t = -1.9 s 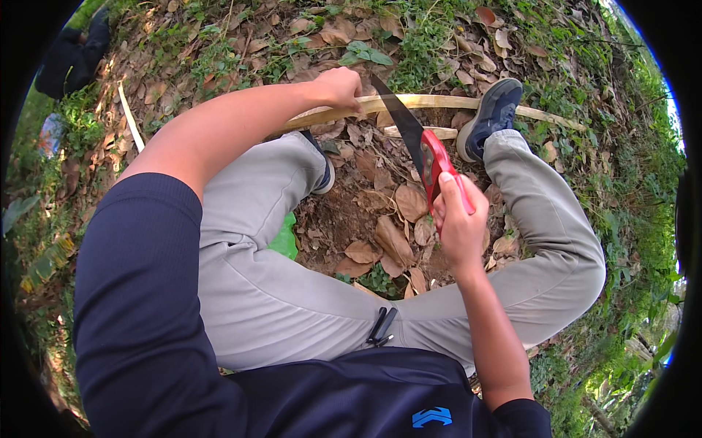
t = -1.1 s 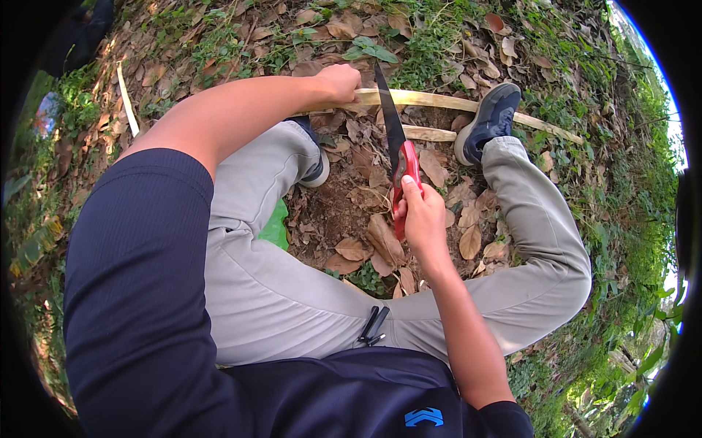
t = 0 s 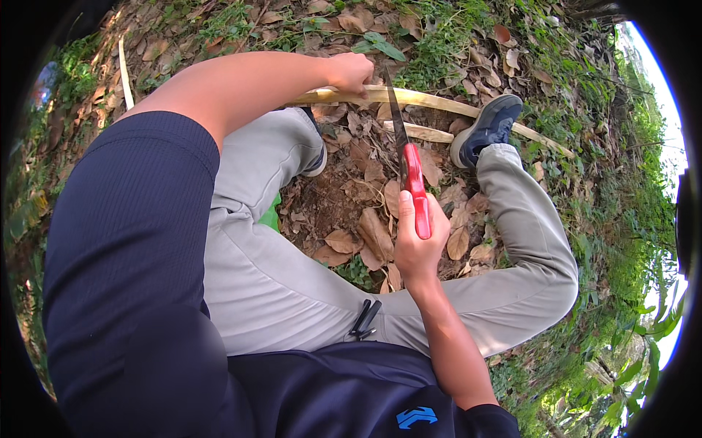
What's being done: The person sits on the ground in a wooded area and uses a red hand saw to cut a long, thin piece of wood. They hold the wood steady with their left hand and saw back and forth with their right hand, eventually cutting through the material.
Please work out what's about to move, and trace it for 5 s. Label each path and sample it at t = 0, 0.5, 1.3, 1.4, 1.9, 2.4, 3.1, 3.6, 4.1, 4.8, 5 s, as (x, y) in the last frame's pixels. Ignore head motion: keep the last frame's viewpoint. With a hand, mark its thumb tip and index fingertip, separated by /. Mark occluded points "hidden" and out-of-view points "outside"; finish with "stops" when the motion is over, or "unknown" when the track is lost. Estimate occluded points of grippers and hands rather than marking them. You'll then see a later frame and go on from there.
red-handled hand saw: (407, 151) (427, 142) (427, 119) (425, 124) (425, 114) (414, 118) (444, 132) (435, 113) (424, 110) (454, 146) (437, 119)
left hand: (363, 99)/(356, 87) (362, 97)/(358, 87) (361, 97)/(356, 86) (362, 98)/(356, 86) (363, 99)/(359, 86) (362, 100)/(359, 86) (364, 101)/(358, 87) (367, 106)/(364, 89) (375, 103)/(372, 87) (377, 101)/(368, 87) (376, 102)/(366, 87)
right hand: (407, 191)/(406, 208) (434, 177)/(429, 198) (436, 150)/(433, 170) (431, 155)/(429, 175) (430, 143)/(428, 163) (415, 151)/(412, 166) (452, 168)/(452, 188) (441, 144)/(441, 160) (425, 141)/(426, 161) (453, 196)/(450, 207) (440, 155)/(436, 169)

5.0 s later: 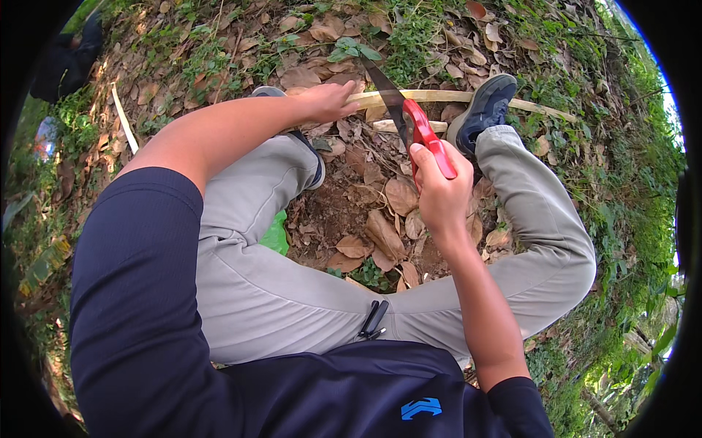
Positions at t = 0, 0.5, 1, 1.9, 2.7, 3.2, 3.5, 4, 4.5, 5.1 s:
red-handled hand saw: (408, 112) (396, 99) (384, 96) (422, 133) (400, 94) (396, 96) (391, 93) (404, 171) (433, 145) (407, 114)
right hand: (418, 148)/(418, 162) (405, 122)/(406, 140) (389, 120)/(397, 139) (432, 182)/(433, 198) (408, 113)/(412, 133) (406, 119)/(411, 138) (398, 114)/(405, 133) (402, 220)/(407, 231) (437, 199)/(442, 210) (415, 148)/(421, 167)

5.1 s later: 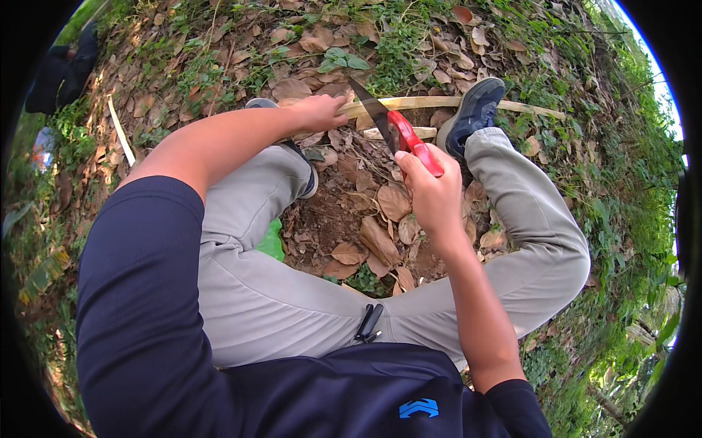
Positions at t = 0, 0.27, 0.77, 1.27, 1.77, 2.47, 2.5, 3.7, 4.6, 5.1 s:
red-handled hand saw: (394, 122) (393, 99) (385, 99) (379, 96) (377, 93) (394, 168) (400, 176) (398, 157) (400, 111) (428, 200)
right hand: (402, 154)/(409, 172) (396, 96)/(397, 112) (394, 90)/(401, 109) (386, 103)/(393, 119) (380, 97)/(385, 117) (397, 210)/(399, 221) (403, 217)/(404, 228) (405, 204)/(409, 215) (411, 120)/(422, 139) (434, 249)/(438, 259)

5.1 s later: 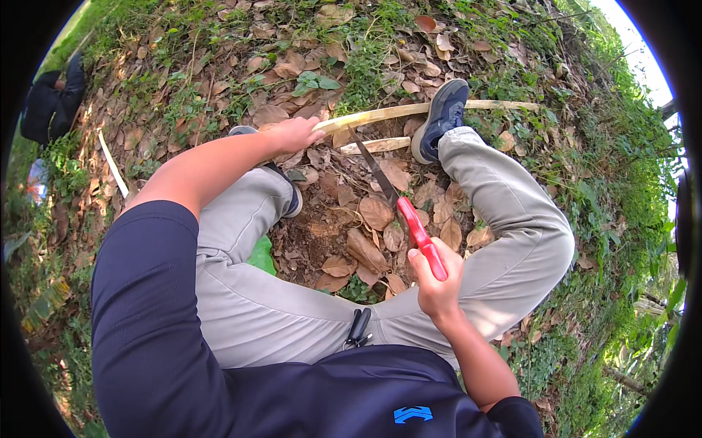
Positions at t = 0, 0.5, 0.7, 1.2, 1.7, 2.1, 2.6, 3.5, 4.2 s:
red-handled hand saw: (401, 204) (379, 163) (379, 165) (376, 165) (363, 160) (368, 170) (371, 171) (372, 171) (355, 144)
left hand: (325, 133)/(314, 128) (327, 136)/(315, 129) (327, 135)/(315, 128) (327, 134)/(317, 127) (328, 133)/(320, 122) (326, 131)/(319, 120) (330, 131)/(321, 121) (311, 141)/(320, 119) (314, 140)/(323, 119)
right hand: (412, 249)/(417, 258) (392, 204)/(399, 217) (393, 206)/(399, 219) (392, 202)/(398, 215) (381, 189)/(387, 204) (388, 199)/(393, 213) (385, 200)/(390, 213) (384, 199)/(388, 210) (369, 172)/(374, 183)

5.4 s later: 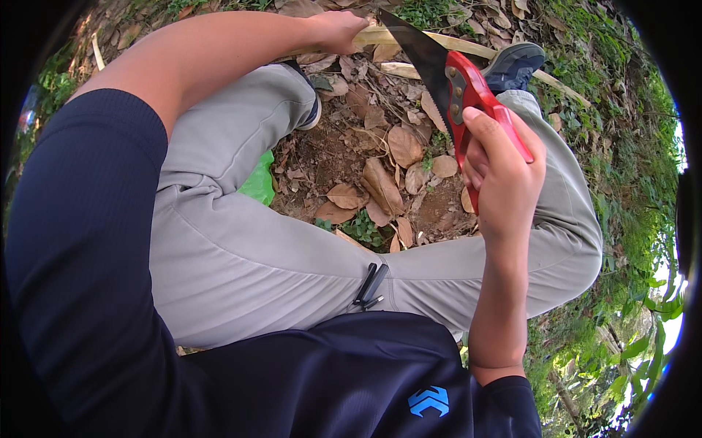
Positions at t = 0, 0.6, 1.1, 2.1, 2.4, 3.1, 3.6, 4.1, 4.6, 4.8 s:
red-handled hand saw: (453, 80) (435, 57) (420, 44) (446, 62) (441, 52) (458, 70) (482, 73) (481, 71) (466, 63) (454, 58)
right hand: (468, 111)/(466, 135) (448, 81)/(446, 100) (433, 66)/(434, 87) (465, 87)/(466, 108) (457, 75)/(456, 97) (473, 92)/(476, 123) (506, 95)/(501, 120) (502, 91)/(499, 109) (490, 84)/(488, 107) (476, 81)/(476, 105)

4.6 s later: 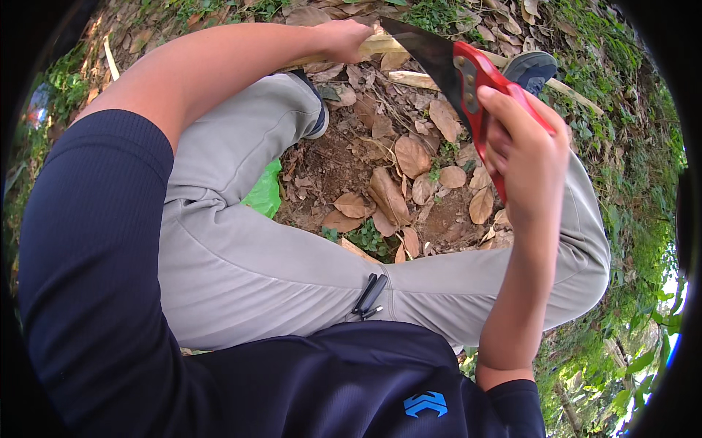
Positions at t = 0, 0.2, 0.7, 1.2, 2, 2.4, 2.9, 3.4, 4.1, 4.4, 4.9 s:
red-handled hand saw: (461, 72) (450, 68) (466, 93) (463, 91) (446, 78) (424, 95) (442, 91) (450, 87) (458, 66) (444, 55) (430, 55)
right hand: (486, 94)/(485, 118) (472, 91)/(473, 116) (488, 118)/(486, 144) (483, 116)/(479, 140) (463, 114)/(465, 135) (419, 147)/(423, 161) (439, 139)/(448, 167) (451, 130)/(457, 156) (471, 100)/(473, 131) (454, 86)/(457, 115) (445, 84)/(452, 116)

